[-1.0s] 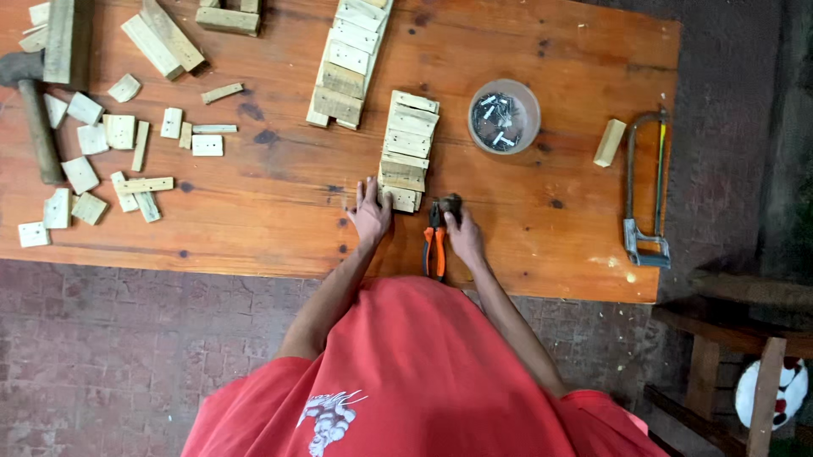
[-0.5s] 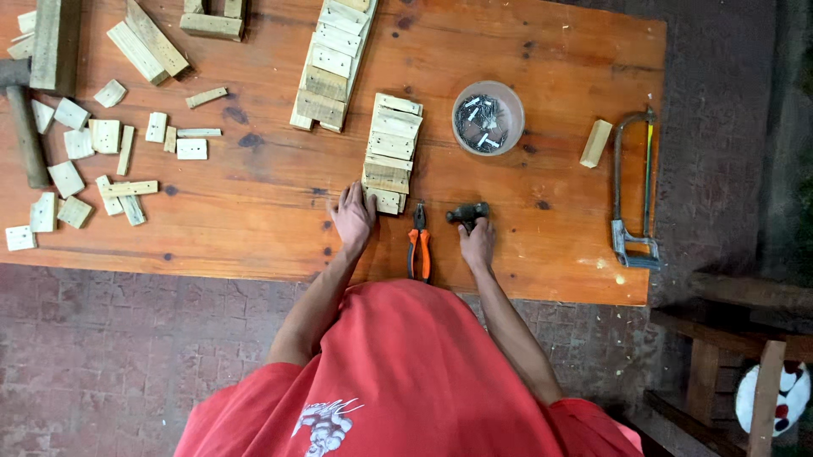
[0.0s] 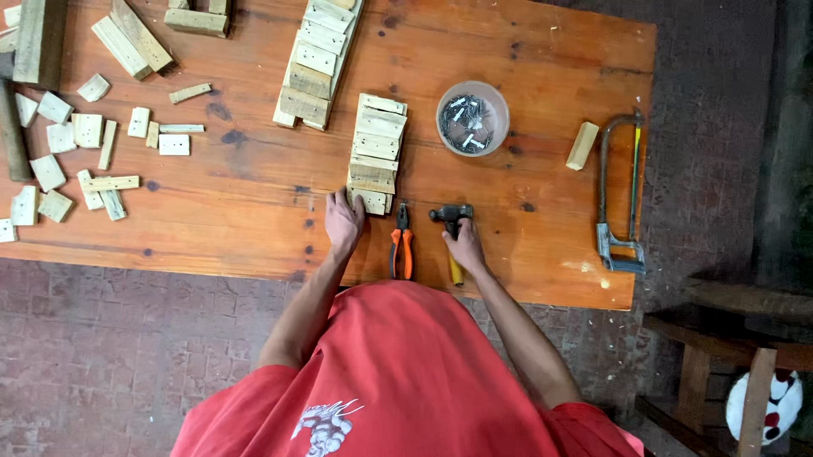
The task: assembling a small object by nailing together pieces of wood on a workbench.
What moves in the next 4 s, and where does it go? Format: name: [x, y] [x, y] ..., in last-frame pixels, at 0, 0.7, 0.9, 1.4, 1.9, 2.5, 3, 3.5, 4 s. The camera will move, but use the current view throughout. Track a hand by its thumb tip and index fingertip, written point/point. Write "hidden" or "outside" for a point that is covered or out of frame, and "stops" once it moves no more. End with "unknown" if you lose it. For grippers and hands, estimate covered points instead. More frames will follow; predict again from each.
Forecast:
shorter nailed wooden slat panel: [376, 154] [376, 154] [376, 154] [380, 156] [374, 121] [364, 58] [355, 41] stops
left hand: [360, 198]/[346, 187] [386, 214]/[346, 187] [383, 216]/[345, 187] [367, 223]/[347, 179] [358, 188]/[341, 143] [353, 126]/[333, 92] [346, 108]/[326, 78] [344, 129]/[335, 106] [337, 173]/[339, 175]
right hand: [445, 232]/[459, 223] [450, 226]/[459, 221] [446, 222]/[456, 219] [379, 224]/[394, 180] [370, 181]/[389, 141] [365, 117]/[379, 73] [359, 101]/[372, 61] [355, 117]/[371, 92] [350, 184]/[359, 174]

